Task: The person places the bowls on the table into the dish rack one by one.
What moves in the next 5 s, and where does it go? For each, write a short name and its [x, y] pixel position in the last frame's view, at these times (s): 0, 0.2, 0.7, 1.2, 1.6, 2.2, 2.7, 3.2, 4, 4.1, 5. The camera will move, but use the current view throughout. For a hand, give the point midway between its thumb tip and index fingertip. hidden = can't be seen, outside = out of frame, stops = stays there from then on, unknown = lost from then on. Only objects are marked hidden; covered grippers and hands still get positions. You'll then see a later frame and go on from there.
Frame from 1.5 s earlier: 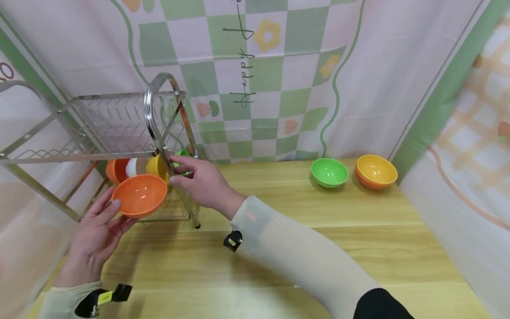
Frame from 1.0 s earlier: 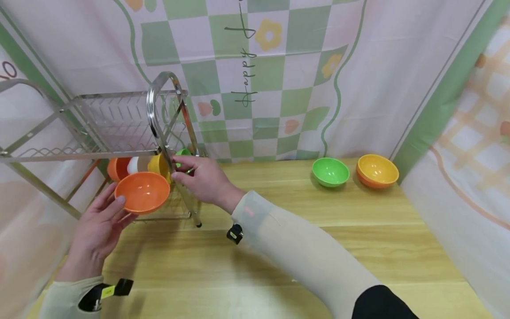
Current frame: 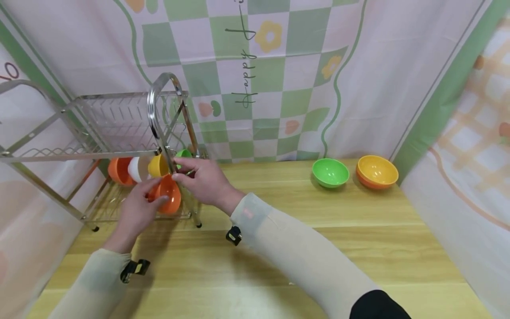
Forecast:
orange plastic bowl: [167, 195] [171, 196] [176, 198] [177, 199] [177, 199] [182, 207] stops
left hand: [175, 186] [180, 186] [186, 186] [186, 189] [183, 179] [190, 179] [193, 183] [192, 186] stops
right hand: [182, 167] [182, 168] [182, 168] [182, 169] [183, 169] [183, 174] [184, 175] [262, 163] [368, 183] [368, 183] [357, 172]

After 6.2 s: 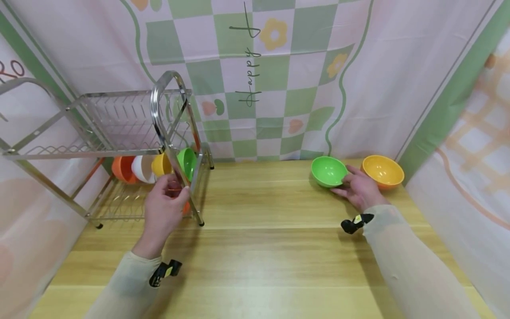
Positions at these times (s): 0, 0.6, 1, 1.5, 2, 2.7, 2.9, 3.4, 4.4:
green plastic bowl: [330, 172] [326, 175] [322, 182] [320, 185] [315, 187] [308, 189] [305, 192] [290, 199] [277, 204]
left hand: [196, 185] [197, 185] [196, 185] [197, 187] [199, 191] [208, 202] [236, 201] [270, 197] [269, 200]
right hand: [356, 174] [353, 176] [351, 182] [348, 185] [344, 185] [337, 185] [334, 187] [321, 193] [308, 197]

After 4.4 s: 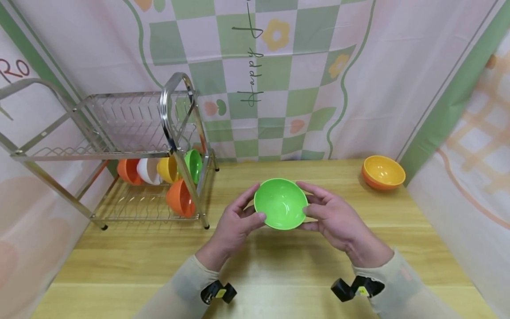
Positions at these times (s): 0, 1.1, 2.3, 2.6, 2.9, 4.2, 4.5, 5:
green plastic bowl: [280, 204] [269, 204] [199, 227] [187, 232] [173, 232] [140, 197] [150, 196] [156, 197]
left hand: [272, 199] [260, 197] [190, 223] [178, 227] [163, 228] [139, 192] [154, 191] [166, 192]
right hand: [310, 196] [302, 194] [227, 158] [200, 167] [193, 170] stops

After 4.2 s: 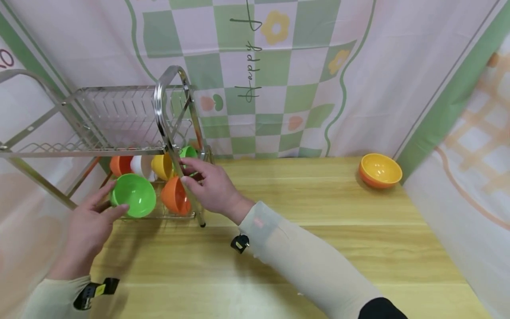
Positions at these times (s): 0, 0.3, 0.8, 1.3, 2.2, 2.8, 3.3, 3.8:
green plastic bowl: [134, 196] [144, 195] [150, 195] [155, 195] [155, 194] [151, 190] stops
left hand: [133, 191] [148, 189] [160, 190] [166, 188] [165, 179] [198, 186] [202, 188] [201, 191]

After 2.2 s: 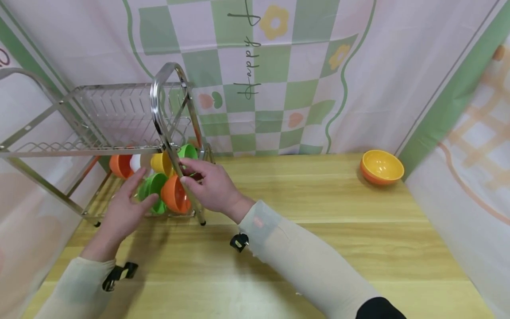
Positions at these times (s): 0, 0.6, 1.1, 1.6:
left hand: [164, 178] [197, 185] [201, 187] [200, 190]

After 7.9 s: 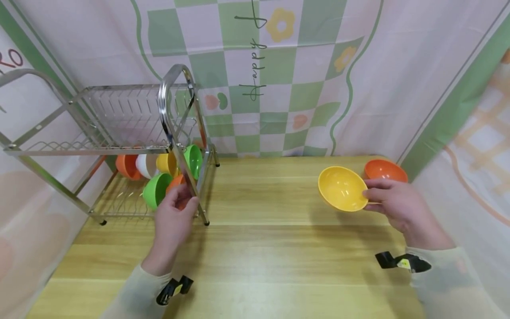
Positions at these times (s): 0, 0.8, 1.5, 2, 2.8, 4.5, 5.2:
yellow plastic bowl: [343, 189] [322, 195] [284, 205] [274, 206] [216, 202] [113, 187] [109, 189]
left hand: [206, 191] [259, 202] [271, 199] [262, 199] [205, 197] [100, 188] [100, 190]
right hand: [368, 189] [350, 191] [314, 198] [304, 199] [291, 186] [198, 166] [192, 177]

